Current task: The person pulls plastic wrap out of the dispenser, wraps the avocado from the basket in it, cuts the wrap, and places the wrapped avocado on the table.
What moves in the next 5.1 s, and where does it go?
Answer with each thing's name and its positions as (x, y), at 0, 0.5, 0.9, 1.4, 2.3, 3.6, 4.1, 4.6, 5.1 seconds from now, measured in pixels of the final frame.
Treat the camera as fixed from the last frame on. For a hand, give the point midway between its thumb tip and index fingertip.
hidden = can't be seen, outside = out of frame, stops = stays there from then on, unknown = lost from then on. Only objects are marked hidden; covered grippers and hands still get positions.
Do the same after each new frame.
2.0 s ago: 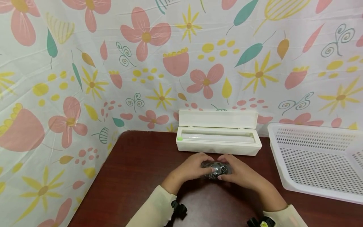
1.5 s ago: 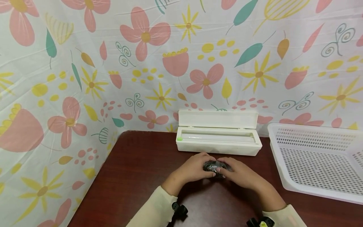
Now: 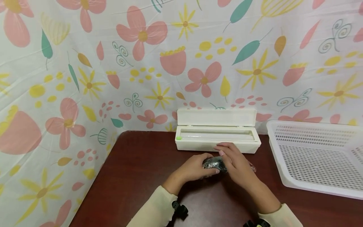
dark avocado in plastic wrap: (216, 165) (215, 164) (215, 162) (216, 161) (222, 160) (219, 160) (213, 156) stops
left hand: (223, 164) (224, 162) (225, 161) (223, 161) (225, 159) (219, 159) (216, 155) (221, 154) (226, 152)
right hand: (223, 150) (215, 157) (218, 154) (222, 151) (233, 145) (228, 145) (225, 147) (223, 148) (222, 151)

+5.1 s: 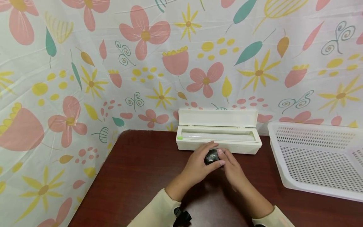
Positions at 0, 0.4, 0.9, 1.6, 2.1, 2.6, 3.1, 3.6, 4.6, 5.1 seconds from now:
dark avocado in plastic wrap: (213, 158) (213, 159) (212, 159) (209, 162) (210, 161) (212, 159) (217, 155) (217, 155) (214, 163) (213, 167)
left hand: (227, 153) (220, 147) (215, 145) (212, 151) (213, 150) (214, 144) (217, 144) (218, 149) (214, 158) (213, 163)
right hand: (222, 151) (223, 150) (223, 151) (222, 152) (225, 152) (226, 149) (231, 145) (229, 145) (224, 157) (221, 162)

